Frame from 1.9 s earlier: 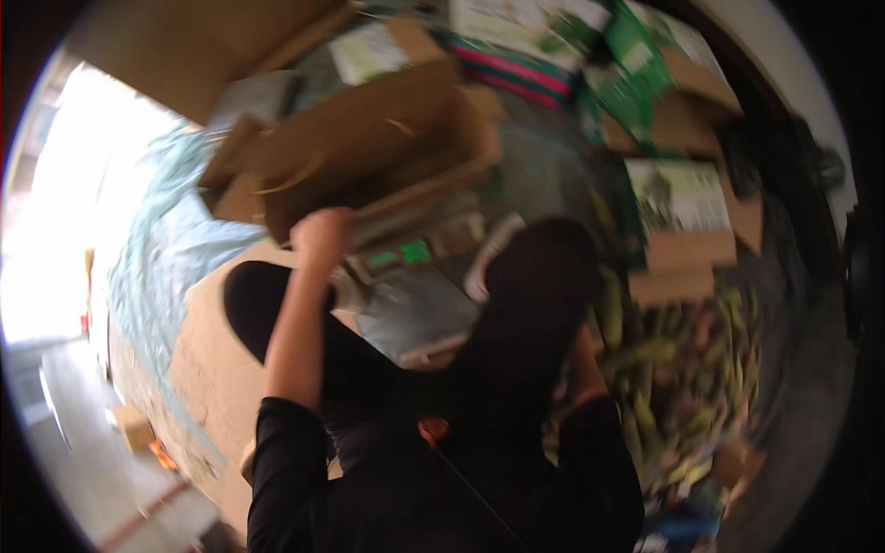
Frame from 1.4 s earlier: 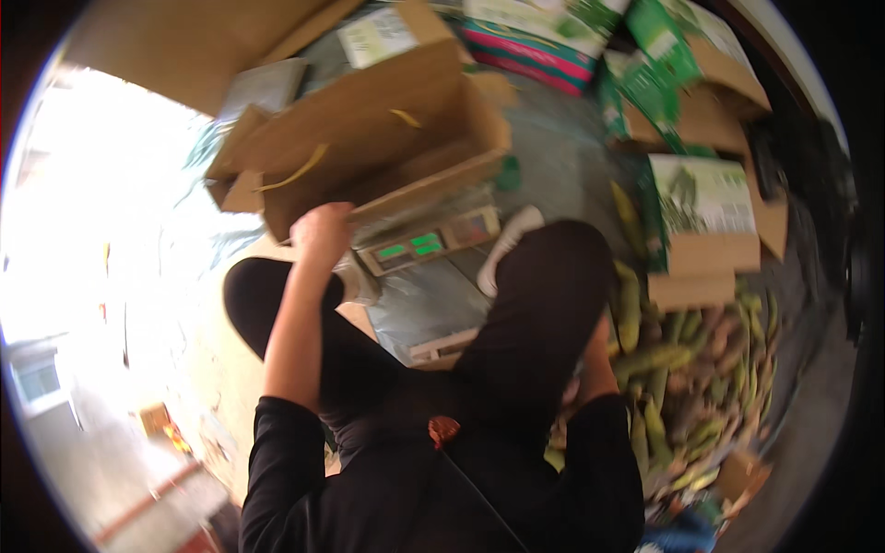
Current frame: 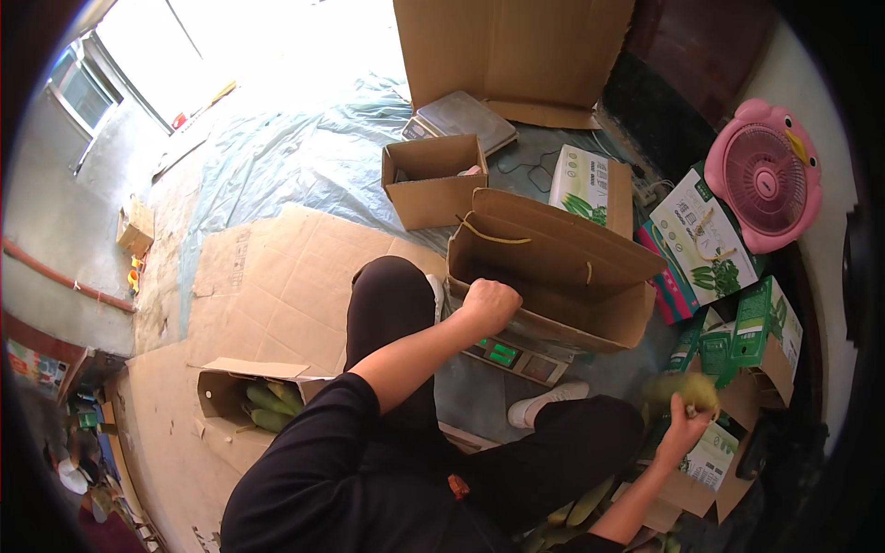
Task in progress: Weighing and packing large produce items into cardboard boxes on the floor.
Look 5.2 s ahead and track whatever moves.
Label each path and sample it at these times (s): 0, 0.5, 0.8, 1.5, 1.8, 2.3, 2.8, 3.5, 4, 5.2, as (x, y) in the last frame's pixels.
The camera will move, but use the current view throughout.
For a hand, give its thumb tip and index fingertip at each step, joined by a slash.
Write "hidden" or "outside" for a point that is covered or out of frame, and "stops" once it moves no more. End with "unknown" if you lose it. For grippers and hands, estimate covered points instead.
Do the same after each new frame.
green radish with thin root: (683, 393) (550, 289) (523, 286) stops
long green radish: hidden hidden hidden hidden hidden hidden (632, 446) (599, 291) hidden hidden
left hand: (500, 312)/(506, 311) (498, 315)/(506, 312) (497, 317)/(505, 314) (491, 306)/(495, 289) (486, 303)/(490, 289) (490, 306)/(494, 301) (491, 312)/(500, 312) (496, 317)/(503, 309) (495, 308)/(502, 295) (494, 303)/(499, 291)
right hand: (678, 398)/(696, 388) (560, 302)/(571, 272) (625, 331)/(632, 311) (525, 490)/(529, 490) (522, 475)/(527, 478) (537, 458)/(539, 461) (614, 449)/(634, 443) (612, 292)/(633, 286) (678, 366)/(688, 350) (483, 544)/(492, 536)

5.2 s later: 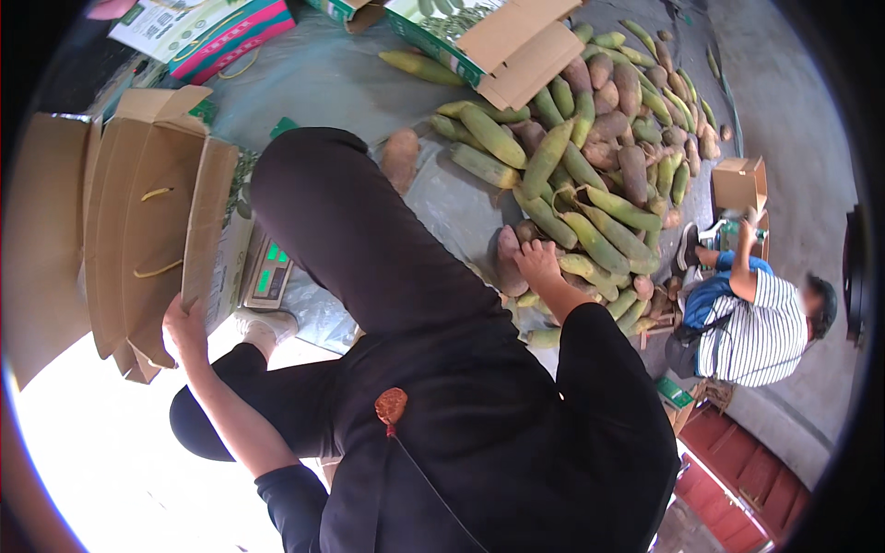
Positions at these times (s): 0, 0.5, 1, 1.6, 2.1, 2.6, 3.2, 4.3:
cardboard gift box with yellow handles: (169, 232) (167, 236) (170, 241) (169, 244) (174, 223) (169, 227) (162, 239) (158, 261)
large purple-pink radish: (530, 235) (535, 228) (366, 32) (216, 198) stops
large green radish with root tail: (548, 156) (548, 156) (548, 156) (548, 156) (548, 156) (549, 154) (554, 144) (161, 145)
left hand: (197, 303)/(189, 293) (207, 303)/(201, 289) (215, 305)/(216, 295) (205, 303)/(199, 291) (199, 303)/(190, 292) (200, 307)/(192, 296) (212, 307)/(207, 300) (218, 309)/(208, 301)
right hand: (527, 269)/(519, 257) (531, 232)/(537, 196) (381, 32)/outside (179, 149)/(183, 114) (497, 161)/(500, 153) (541, 170)/(557, 167) (538, 163)/(556, 160) (121, 187)/(132, 162)

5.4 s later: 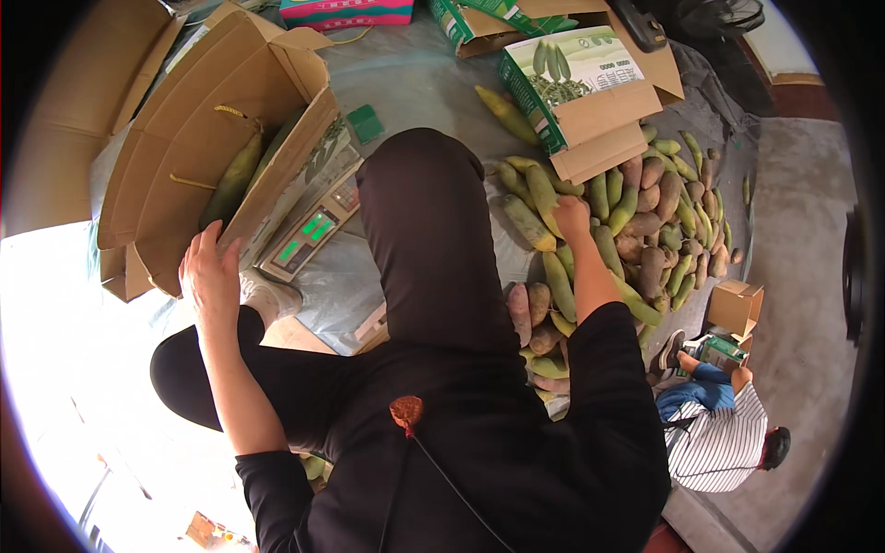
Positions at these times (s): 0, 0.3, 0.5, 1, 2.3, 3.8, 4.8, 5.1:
cardboard gift box with yellow handles: (232, 163) (225, 151) (224, 154) (218, 165) (219, 163) (219, 163) (211, 170) (218, 162)
light green radish: (545, 198) (551, 200) (544, 191) (542, 181) (245, 198) stops
thick green radish with yellow tip: (527, 223) (527, 223) (527, 223) (527, 223) (527, 223) hidden (356, 19) (265, 133)
left hand: (231, 246)/(216, 224) (235, 244)/(224, 234) (234, 239)/(226, 236) (242, 240)/(232, 240) (153, 264)/(159, 252) (194, 227)/(194, 222) (224, 244)/(219, 233) (227, 245)/(219, 233)
right hand: (550, 206)/(558, 198) (553, 215)/(565, 205) (545, 213)/(562, 194) (534, 216)/(555, 196) (346, 84)/(342, 45) (511, 235)/(508, 221) outside (344, 46)/(358, 23)

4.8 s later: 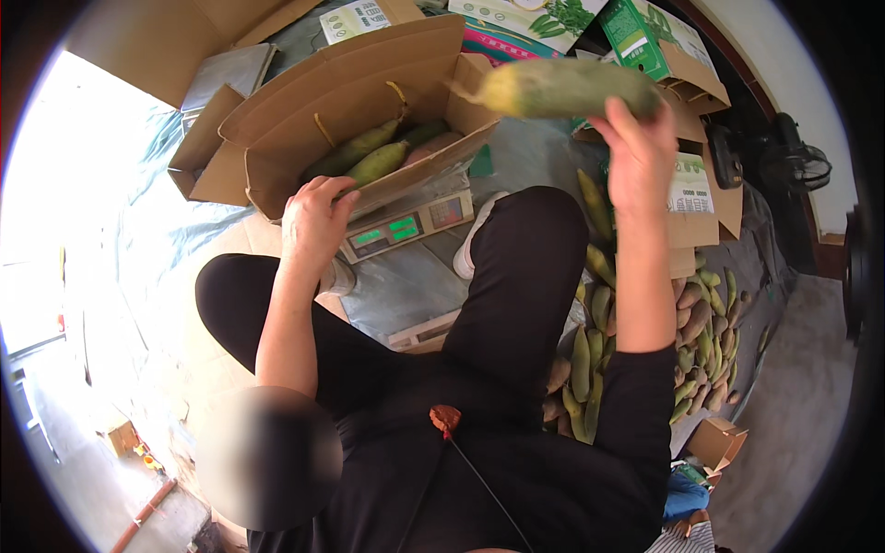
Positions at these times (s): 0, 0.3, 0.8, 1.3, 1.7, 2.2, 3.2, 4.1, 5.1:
thick green radish with yellow tip: (567, 88) (420, 126) stops
small dark green radish: hidden hidden (570, 274) (560, 271) (565, 277) (542, 263) (376, 176) stops
left hand: (354, 196)/(351, 185) (353, 199)/(348, 184) (332, 179)/(331, 170) (302, 174)/(304, 167) (325, 169)/(325, 163) (345, 161)/(345, 157) (281, 166)/(287, 154) (281, 156)/(290, 147) (295, 159)/(302, 152)
right hand: (616, 101)/(632, 79) (546, 101)/(555, 87) (566, 312)/(574, 307) (560, 302)/(576, 294) (562, 289)/(578, 268) (564, 291)/(576, 289) (476, 124)/(485, 87) (539, 385)/(544, 382) (587, 402)/(593, 407)

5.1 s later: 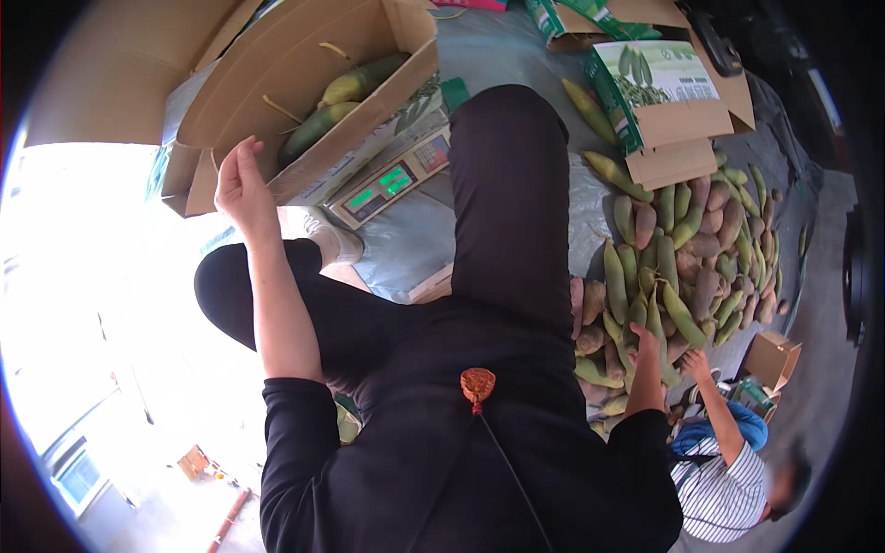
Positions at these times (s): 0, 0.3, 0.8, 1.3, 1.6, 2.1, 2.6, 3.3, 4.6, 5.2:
long tapered green radish: (636, 318) (619, 265) (466, 11) (360, 87) (360, 87) (360, 87) (360, 87) (360, 87) (597, 35) (615, 248)
right hand: (631, 326)/(639, 330) (632, 280)/(627, 276) (541, 24)/(524, 19) (566, 125)/(569, 119) (581, 267)/(581, 264) (548, 275)/(550, 275) (550, 275)/(550, 281) (514, 58)/(507, 44) outside (662, 261)/(660, 258)

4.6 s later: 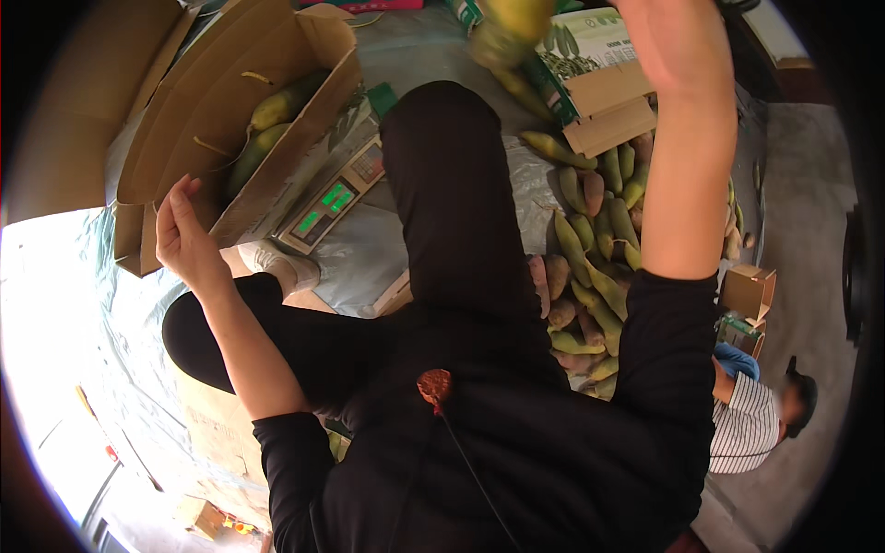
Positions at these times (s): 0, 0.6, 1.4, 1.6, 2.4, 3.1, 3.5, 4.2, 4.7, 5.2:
thick green radish with yellow tip: (288, 101) (288, 101) (288, 101) (288, 101) (288, 93) (292, 95) (256, 48) (550, 147) (541, 145) hidden
long tapered green radish: (512, 25) (565, 221) (538, 242) (538, 242) (538, 242) (538, 242) (538, 242) (538, 242) (538, 242) hidden
left hand: (175, 193)/(187, 177) (181, 191)/(191, 178) (169, 204)/(177, 191) (176, 195)/(184, 182) (235, 212)/(230, 204) (228, 212)/(221, 201) (211, 205)/(207, 196) (188, 199)/(190, 189) (135, 213)/(128, 205) (194, 222)/(195, 247)
right hand: outside (615, 223)/(612, 221) (567, 220)/(568, 214) (571, 209)/(572, 202) (241, 139)/(229, 141) (241, 138)/(246, 136) outside (605, 134)/(598, 144) (548, 127)/(546, 129) (359, 40)/(390, 36)

